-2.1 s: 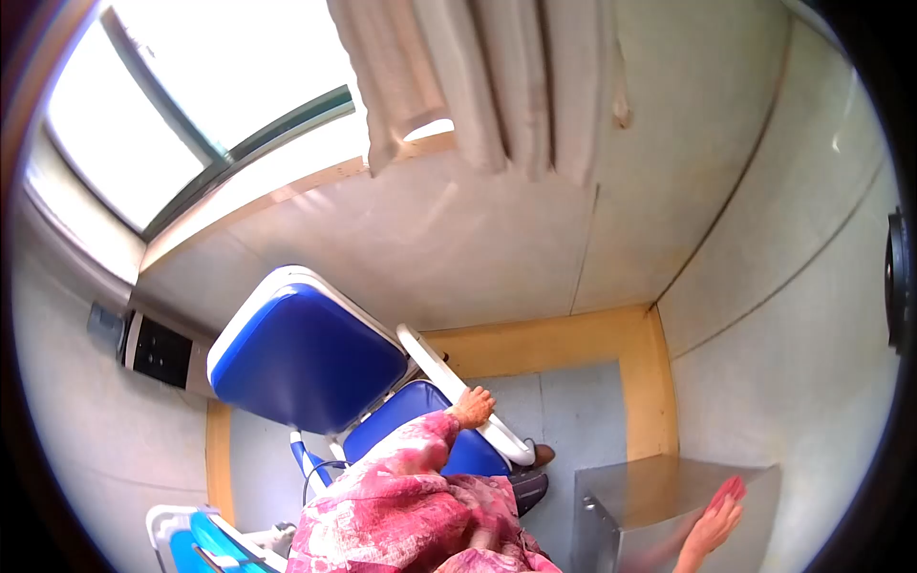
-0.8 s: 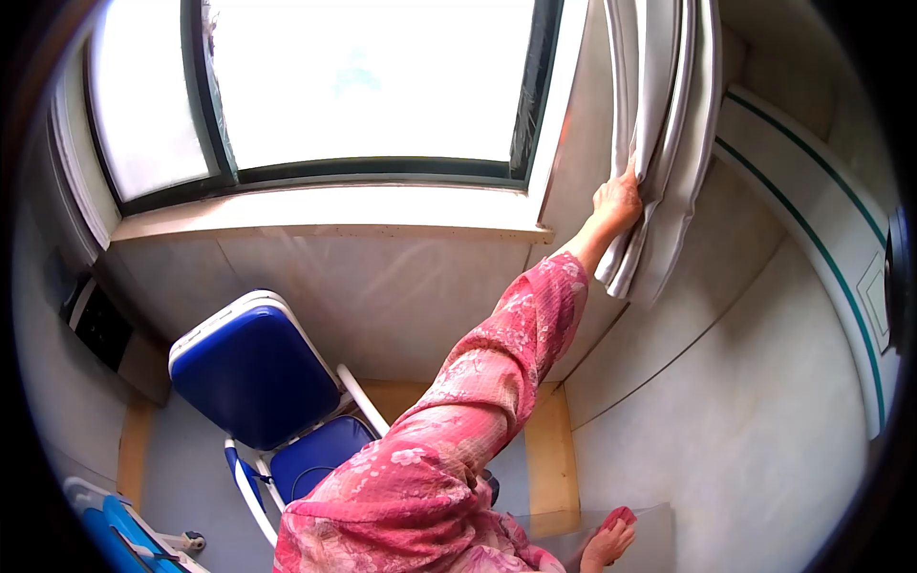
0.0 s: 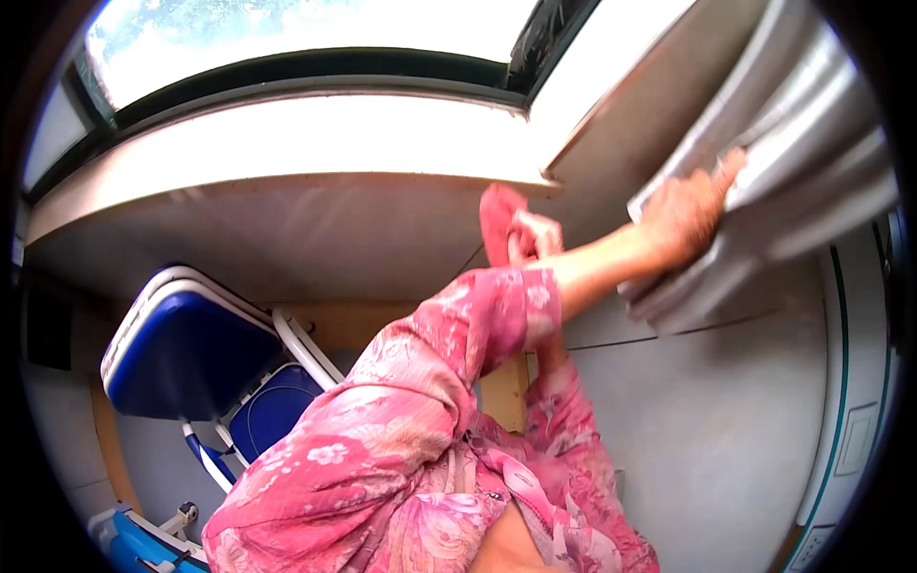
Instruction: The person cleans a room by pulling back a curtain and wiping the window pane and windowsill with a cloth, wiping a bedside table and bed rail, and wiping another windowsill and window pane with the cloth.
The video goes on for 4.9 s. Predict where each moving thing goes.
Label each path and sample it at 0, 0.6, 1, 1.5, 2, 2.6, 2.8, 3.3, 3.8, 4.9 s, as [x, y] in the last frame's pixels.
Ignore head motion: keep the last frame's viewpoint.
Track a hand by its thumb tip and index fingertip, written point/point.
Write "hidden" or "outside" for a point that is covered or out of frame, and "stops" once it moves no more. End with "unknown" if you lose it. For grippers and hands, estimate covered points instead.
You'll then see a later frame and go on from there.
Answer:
light grey curtain: [774, 172] [823, 169] [810, 159] [750, 73] [585, 65] stops
red cleaning cloth: [500, 218] [441, 139] [447, 133] [459, 139] [456, 140] [419, 140] [329, 137] [388, 127] [401, 155] [82, 185]
left hand: [699, 200]/[729, 147] [704, 229]/[745, 175] [686, 269]/[738, 212] [521, 241]/[563, 208] [472, 196]/[499, 167] [394, 170]/[405, 157] [289, 154]/[293, 132] [416, 179]/[423, 131] [353, 169]/[365, 144] [92, 174]/[86, 174]
right hand: [508, 239]/[514, 222] [445, 171]/[438, 138] [439, 178]/[458, 129] [496, 165]/[537, 139] [502, 161]/[549, 142] [516, 162]/[555, 143] [517, 165]/[551, 142] [520, 164]/[531, 150] [516, 164]/[518, 156] [541, 155]/[542, 160]

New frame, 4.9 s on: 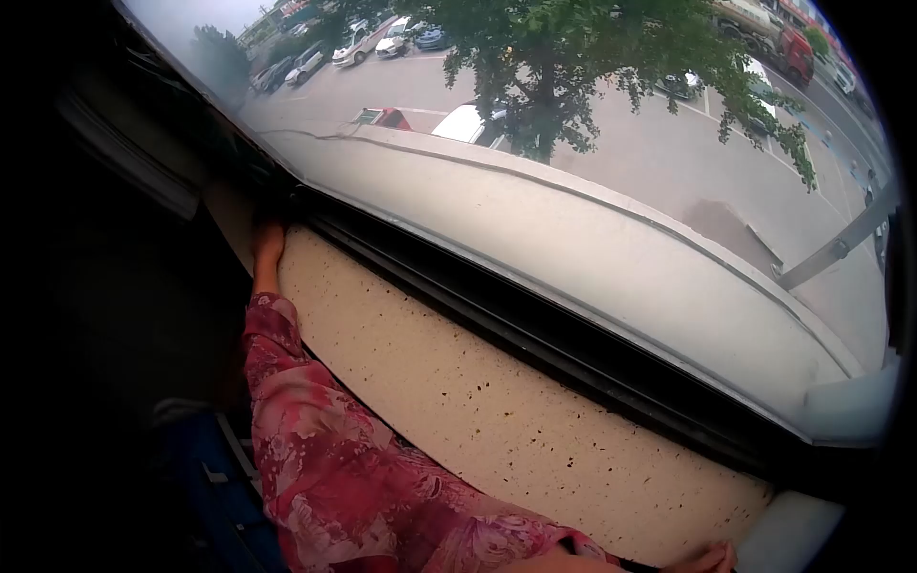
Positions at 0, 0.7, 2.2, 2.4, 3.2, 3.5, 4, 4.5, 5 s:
red cleaning cloth: [269, 212] [336, 251] [470, 99] [284, 54] outside hidden hidden hidden hidden
left hand: [281, 209]/[276, 202] [333, 274]/[332, 261] [478, 148]/[477, 76] [306, 53]/[287, 25] unknown
right hand: [724, 553]/[728, 542] [709, 527]/[718, 521] [713, 519]/[719, 510] [713, 526]/[718, 517] [710, 511]/[717, 508] stops

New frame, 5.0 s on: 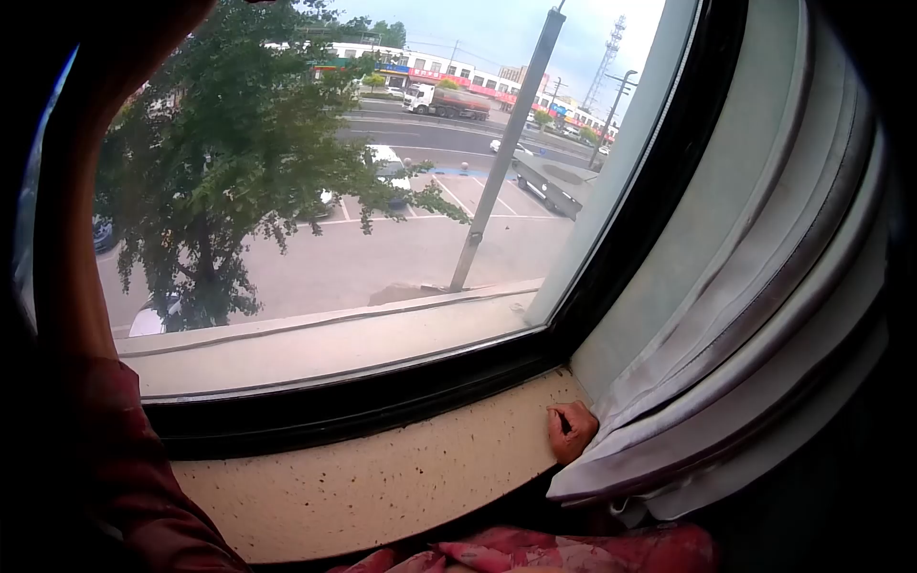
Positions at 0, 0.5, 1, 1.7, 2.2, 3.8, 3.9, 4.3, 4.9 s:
red cleaning cloth: hidden [627, 117] [635, 181] [566, 67] hidden hidden hidden hidden [223, 149]
left hand: outside [630, 102]/[654, 112] [628, 157]/[651, 172] [556, 8]/outside unknown

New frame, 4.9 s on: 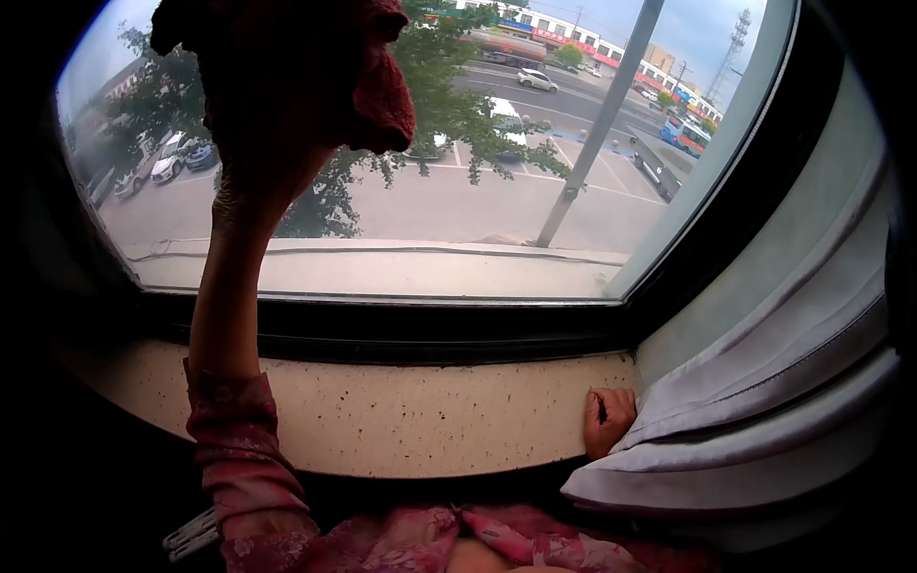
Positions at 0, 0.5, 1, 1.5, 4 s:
red cleaning cloth: [301, 64] [639, 190] [532, 245] [108, 220] [265, 137]
left hand: [348, 92]/[344, 40] [668, 219]/[678, 200] [500, 265]/[532, 254] [117, 211]/[98, 198] [388, 165]/[373, 119]

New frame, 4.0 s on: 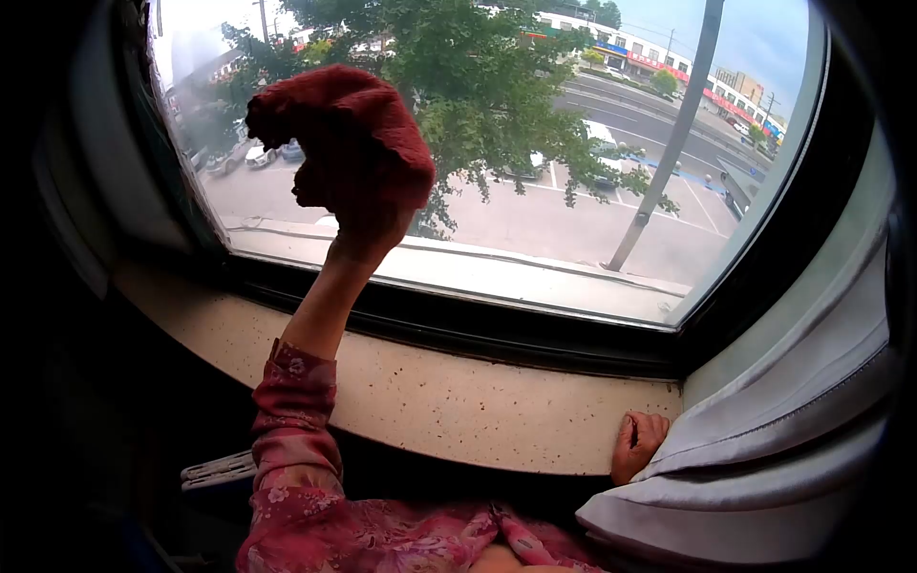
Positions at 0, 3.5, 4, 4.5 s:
red cleaning cloth: [348, 136] [372, 175] [509, 151] [695, 149]
left hand: [450, 167]/[438, 128] [376, 174]/[363, 132] unknown

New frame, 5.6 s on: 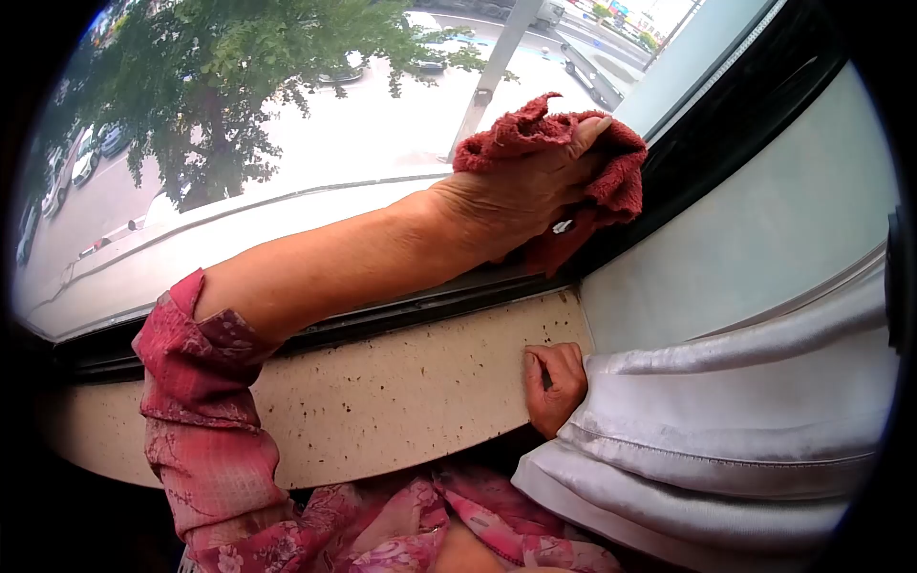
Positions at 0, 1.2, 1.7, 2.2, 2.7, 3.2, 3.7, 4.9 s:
red cleaning cloth: [566, 165] hidden [128, 206] [289, 220] [56, 406] [106, 408] [179, 415] [377, 393]

